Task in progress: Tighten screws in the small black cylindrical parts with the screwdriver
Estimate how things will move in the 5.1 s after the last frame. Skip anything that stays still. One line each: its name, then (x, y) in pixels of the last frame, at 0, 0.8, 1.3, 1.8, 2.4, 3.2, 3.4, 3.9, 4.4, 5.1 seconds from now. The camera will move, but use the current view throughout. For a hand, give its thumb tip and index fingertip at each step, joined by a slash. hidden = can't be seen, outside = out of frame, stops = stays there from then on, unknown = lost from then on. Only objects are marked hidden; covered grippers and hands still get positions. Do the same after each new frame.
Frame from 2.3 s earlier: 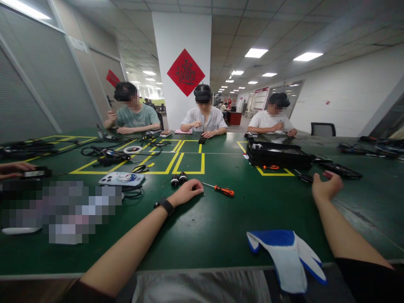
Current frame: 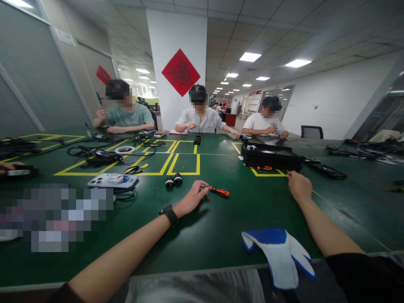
orange-handled screwdriver: (217, 191) (216, 190) (216, 189) (216, 190) (215, 190) (212, 184) (216, 178) (209, 182) (205, 189) (207, 188)
small black cylindrical part: (178, 179) (178, 179) (178, 179) (178, 179) (178, 176) (187, 178) (197, 180) (204, 195) (190, 185) (189, 183)
left hand: (207, 188)/(209, 186) (205, 185)/(207, 189) (205, 186)/(206, 190) (207, 189)/(207, 193) (185, 175)/(176, 174) (192, 181)/(188, 178) (202, 186)/(200, 181) (209, 186)/(212, 186) (191, 175)/(194, 178) (188, 174)/(194, 176)
right hand: (286, 174)/(287, 175) (294, 175)/(294, 175) (295, 179)/(300, 174) (296, 180)/(300, 173) (249, 172)/(247, 171) (213, 186)/(214, 185) (215, 180)/(215, 177) (207, 186)/(204, 182) (207, 191)/(203, 189) (207, 192)/(203, 189)

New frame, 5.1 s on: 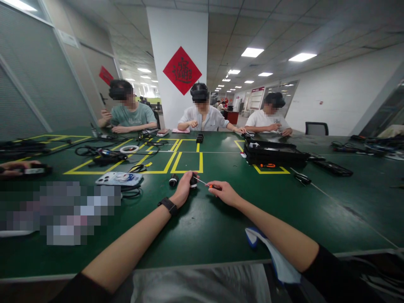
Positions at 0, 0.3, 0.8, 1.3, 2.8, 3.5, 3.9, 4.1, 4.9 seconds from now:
left hand: (191, 172)/(197, 174) (199, 175)/(200, 177) (200, 179)/(199, 178) stops
right hand: (210, 189)/(206, 187) (212, 191)/(207, 186) (212, 188)/(210, 185) (213, 188)/(213, 186) stops

